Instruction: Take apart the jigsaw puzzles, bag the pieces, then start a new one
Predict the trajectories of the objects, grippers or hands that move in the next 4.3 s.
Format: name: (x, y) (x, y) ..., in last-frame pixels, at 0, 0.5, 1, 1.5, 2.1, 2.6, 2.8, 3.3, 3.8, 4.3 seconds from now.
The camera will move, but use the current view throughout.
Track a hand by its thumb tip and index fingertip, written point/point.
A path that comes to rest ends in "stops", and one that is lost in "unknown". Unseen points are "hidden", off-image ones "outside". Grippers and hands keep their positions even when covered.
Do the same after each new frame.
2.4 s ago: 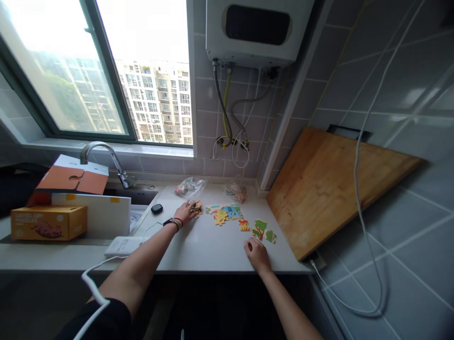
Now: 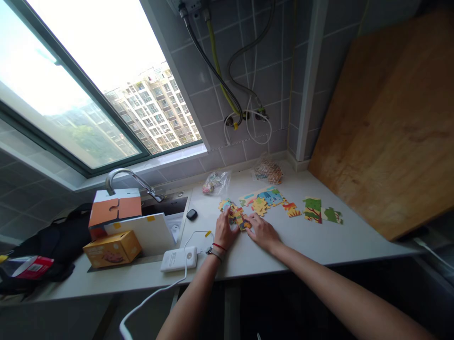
orange leopard puzzle piece: hidden (237, 215) (243, 222) (250, 231) (258, 239) (263, 236) (263, 235) (262, 234) (262, 234) (268, 234)
tree trunk corner puzzle piece: (241, 223) (249, 225) (247, 238) (246, 235) (247, 235) (248, 233) (249, 232) (249, 231) (249, 232) (256, 238)
left hand: (236, 223)/(230, 206) (235, 220)/(225, 205) (241, 224)/(234, 209) (248, 232)/(244, 217) (251, 240)/(249, 224) (247, 234)/(249, 223) (247, 234)/(249, 227) (247, 234)/(252, 229) (246, 233)/(249, 226) (235, 222)/(239, 216)
right hand: (248, 228)/(243, 218) (251, 232)/(246, 230) (254, 235)/(248, 234) (254, 233)/(249, 217) (262, 231)/(255, 228) (262, 238)/(256, 233) (262, 237)/(256, 231) (262, 235)/(256, 232) (263, 236)/(257, 230) (271, 234)/(261, 224)

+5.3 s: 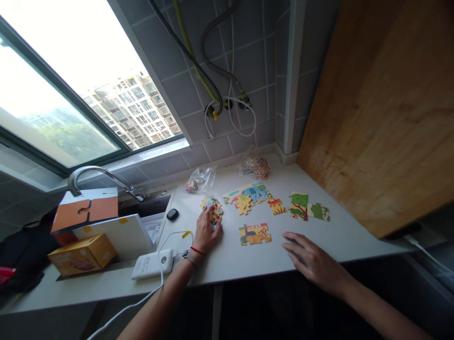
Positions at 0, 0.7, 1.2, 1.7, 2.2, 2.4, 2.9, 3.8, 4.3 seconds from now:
yellow monkey puzzle piece: (216, 216) (222, 221) (228, 220) (230, 204) (235, 210) (232, 207) (225, 201) stops
left hand: (218, 221)/(214, 206) (225, 225)/(220, 212) (233, 226)/(224, 211) (238, 211)/(225, 194) (241, 216)/(231, 197) (238, 213)/(228, 195) (230, 204)/(220, 193) stops
right hand: (291, 253)/(280, 248) (296, 253)/(284, 250) (281, 253)/(270, 250) (245, 213)/(244, 216) (247, 208)/(240, 194) (247, 216)/(239, 203) (247, 219)/(241, 214) (247, 218)/(238, 205) (246, 218)/(237, 206)

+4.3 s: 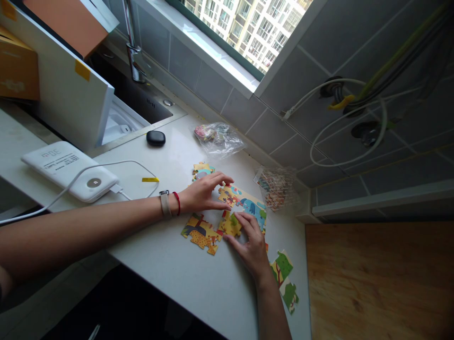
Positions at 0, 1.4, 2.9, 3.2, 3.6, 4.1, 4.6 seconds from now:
yellow monkey puzzle piece: (228, 195) (233, 219) (238, 253) (238, 252) (234, 248) stops
yellow and green puzzle piece: (231, 224) (257, 219) stops
left hand: (230, 208)/(234, 185) (232, 234)/(242, 205) (216, 224)/(229, 211) (219, 218)/(229, 212) (220, 220)/(229, 216) (219, 225)/(227, 219) (218, 226)/(224, 219)
right hand: (228, 232)/(233, 213) (240, 230)/(240, 215) (239, 230)/(238, 251) (238, 232)/(231, 230) (244, 225)/(239, 223) (231, 238)/(232, 233) (226, 254)/(234, 242)

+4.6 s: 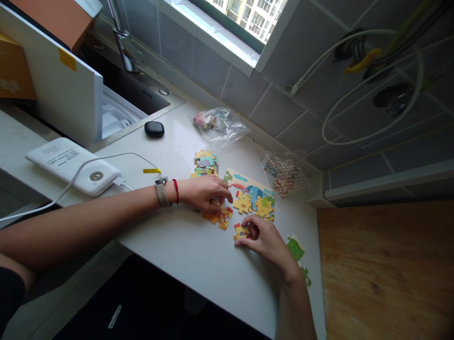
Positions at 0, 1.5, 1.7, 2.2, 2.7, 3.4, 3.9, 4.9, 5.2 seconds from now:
yellow monkey puzzle piece: (243, 232) (233, 226) (232, 226) (235, 228) (235, 227) (238, 230) (242, 233) stops
gray hippo puzzle piece: hidden hidden hidden hidden hidden hidden hidden (211, 160) (228, 182)
left hand: (224, 213)/(230, 206) (226, 226)/(230, 214) (226, 226)/(230, 214) (224, 232)/(226, 233) (226, 231)/(227, 233) (232, 193)/(230, 194) (226, 184)/(231, 180) (219, 159)/(221, 150) (233, 176)/(228, 171)
right hand: (234, 240)/(242, 228) (229, 235)/(233, 218) (228, 236)/(233, 219) (227, 236)/(233, 219) (227, 236)/(232, 219) (228, 235)/(237, 220) (243, 217)/(244, 215) (249, 214)/(244, 216) (256, 217)/(248, 214)

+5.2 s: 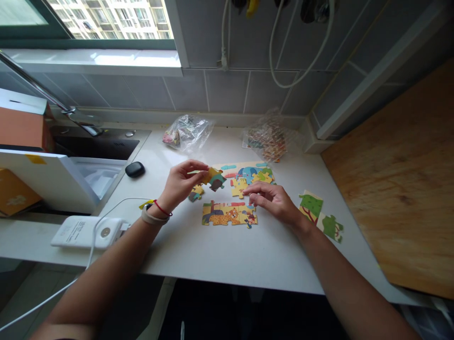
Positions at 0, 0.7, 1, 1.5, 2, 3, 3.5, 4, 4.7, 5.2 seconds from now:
gray hippo puzzle piece: (214, 178) (248, 213) (261, 211) (247, 213) (238, 219) (238, 219) (238, 219) (238, 217) (249, 200) (253, 199)
left hand: (209, 172)/(206, 169) (215, 190)/(227, 191) (210, 188)/(224, 188) (227, 205)/(240, 200) (230, 207)/(240, 201) (227, 200)/(231, 198) (224, 197)/(228, 191) (227, 204)/(232, 197) (223, 198)/(230, 196) (227, 204)/(231, 203)
right hand: (248, 196)/(243, 196) (245, 198)/(247, 209) (252, 186)/(261, 206) (249, 196)/(249, 207) (246, 195)/(244, 188) (247, 194)/(243, 190) (244, 200)/(248, 200) (238, 224)/(233, 207) (249, 186)/(252, 183) (253, 182)/(256, 182)

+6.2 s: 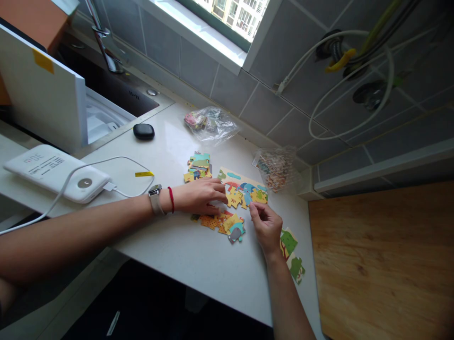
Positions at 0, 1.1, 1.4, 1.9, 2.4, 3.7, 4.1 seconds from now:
green and teal puzzle piece: (201, 161) (208, 163) (211, 162) (229, 193) (235, 197) (238, 200) (242, 205)
left hand: (223, 212)/(227, 206) (211, 171)/(217, 154) (218, 170)/(220, 151) (226, 203)/(244, 179) (226, 207)/(247, 182) (231, 215)/(246, 186) (227, 211)/(243, 186)
right hand: (251, 206)/(248, 206) (249, 206)/(247, 206) (248, 205)/(246, 206) (249, 218)/(238, 210) (248, 214)/(238, 208) (249, 214)/(240, 214) (254, 208)/(247, 213)

